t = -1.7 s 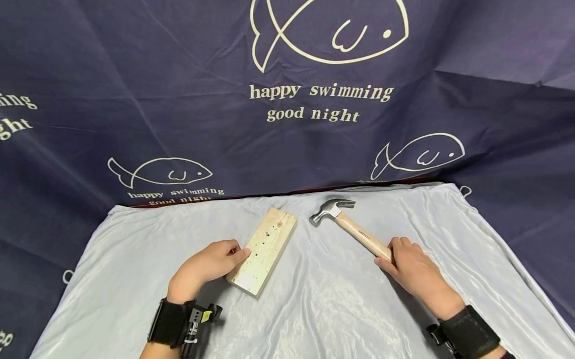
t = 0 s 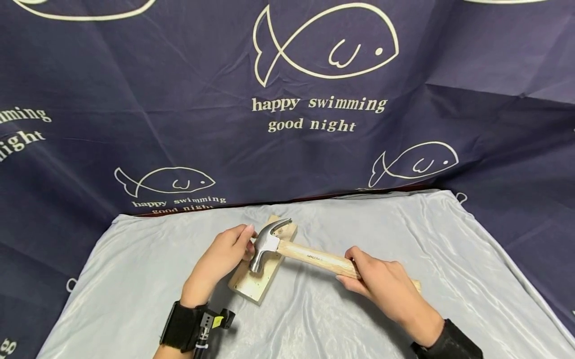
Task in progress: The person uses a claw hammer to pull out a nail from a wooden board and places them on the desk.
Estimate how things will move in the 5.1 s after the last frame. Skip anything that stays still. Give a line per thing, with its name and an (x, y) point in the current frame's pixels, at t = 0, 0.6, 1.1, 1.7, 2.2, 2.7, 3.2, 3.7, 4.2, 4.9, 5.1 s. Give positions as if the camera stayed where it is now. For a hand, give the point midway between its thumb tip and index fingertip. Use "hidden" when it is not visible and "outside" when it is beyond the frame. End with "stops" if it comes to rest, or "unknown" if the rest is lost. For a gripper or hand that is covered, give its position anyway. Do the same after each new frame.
claw hammer with wooden handle: (322, 259) (313, 259) (314, 257) (315, 244) (304, 218) (309, 212) (318, 212) (321, 208) (321, 209) (320, 207) (317, 203)
left hand: (250, 237) (258, 233) (257, 239) (254, 233) (239, 222) (243, 221) (254, 225) (258, 228) (259, 230) (260, 234) (261, 235)
right hand: (341, 274) (333, 272) (332, 268) (334, 249) (346, 229) (346, 206) (358, 179) (381, 156) (380, 164) (372, 157) (366, 149)

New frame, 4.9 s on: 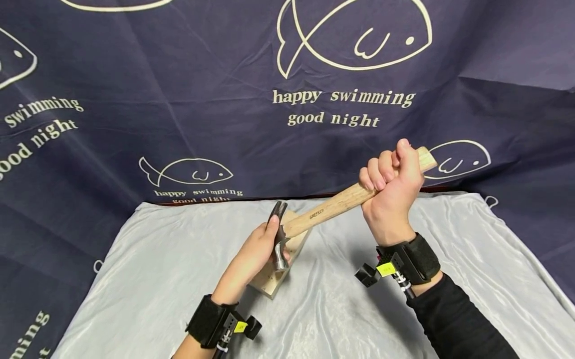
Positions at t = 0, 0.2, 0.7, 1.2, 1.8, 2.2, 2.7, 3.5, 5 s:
claw hammer with wooden handle: (339, 203) (337, 200) (331, 191) (315, 192) (307, 193) (297, 195) (288, 191) (276, 192) (273, 187)
left hand: (276, 228) (277, 230) (277, 233) (252, 244) (251, 269) stops
right hand: (398, 153) (392, 144) (361, 123) (305, 120) (302, 122) (289, 125) (267, 128) (242, 135) (238, 132)

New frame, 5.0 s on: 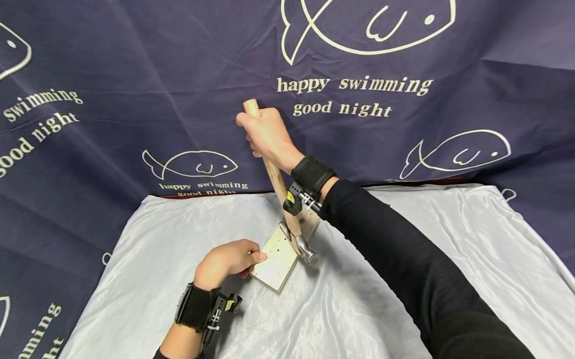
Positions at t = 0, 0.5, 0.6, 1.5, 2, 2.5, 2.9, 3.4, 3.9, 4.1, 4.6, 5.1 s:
claw hammer with wooden handle: (278, 182) (279, 183) (279, 183) (286, 188) (289, 191) (294, 195) (299, 201) (310, 206) (320, 213) (326, 217) (338, 225) (343, 227)
right hand: (241, 125) (243, 125) (243, 125) (249, 127) (253, 131) (258, 136) (266, 141) (291, 148) (317, 160) (328, 166) (361, 180) (372, 183)

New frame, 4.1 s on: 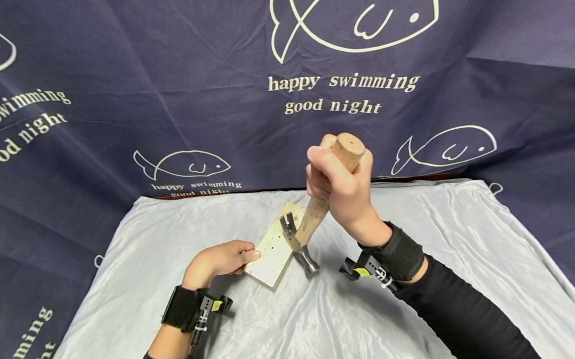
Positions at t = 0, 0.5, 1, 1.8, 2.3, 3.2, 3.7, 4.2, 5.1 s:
claw hammer with wooden handle: (317, 210) (329, 218) (334, 221) (344, 226) (344, 226) (341, 238) (341, 241) (340, 243) (348, 245)
small metal nail: (288, 220) (295, 223) (299, 223) (309, 230) (305, 228) (283, 242) (285, 236) (283, 237) (259, 223)
left hand: (252, 262) (252, 262) (252, 263) (251, 250) (269, 237) (280, 242) (279, 243) (279, 242) (257, 230)
right hand: (318, 161) (350, 174) (361, 177) (367, 182) (371, 181) (381, 194) (384, 199) stops

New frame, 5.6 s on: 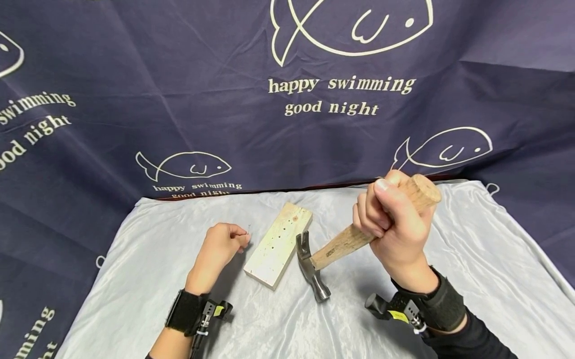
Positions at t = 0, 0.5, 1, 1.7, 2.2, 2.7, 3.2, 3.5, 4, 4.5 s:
claw hammer with wooden handle: (349, 240) (347, 240) (344, 240) (346, 242) (339, 247) (332, 254) stops
small metal nail: (246, 234) (244, 240) (239, 246) hidden hidden (237, 252) stops
left hand: (244, 240) (239, 250) (234, 255) (236, 246) (271, 238) (295, 244) (322, 261) (332, 275) (343, 262) (341, 264)
right hand: (382, 197) (379, 198) (378, 198) (375, 200) (365, 201) (356, 208) (346, 209) stops

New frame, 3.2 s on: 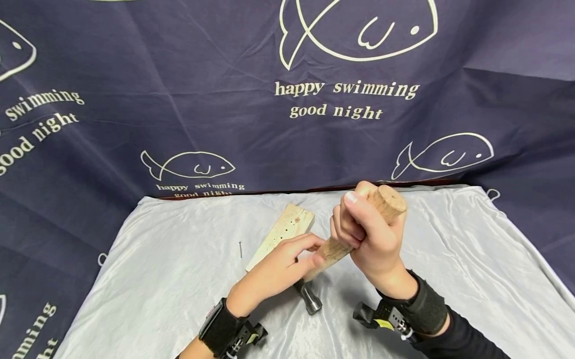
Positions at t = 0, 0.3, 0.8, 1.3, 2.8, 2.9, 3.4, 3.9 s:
claw hammer with wooden handle: (333, 251) (332, 251) (333, 251) (335, 252) (323, 240) (321, 238) (290, 229) (267, 230)
left hand: (326, 262) (336, 275) (346, 263) (344, 265) (324, 261) (323, 258) (298, 248) (274, 240)
right hand: (353, 209) (352, 210) (352, 213) (352, 213) (333, 194) (335, 192) (342, 197) (347, 203)

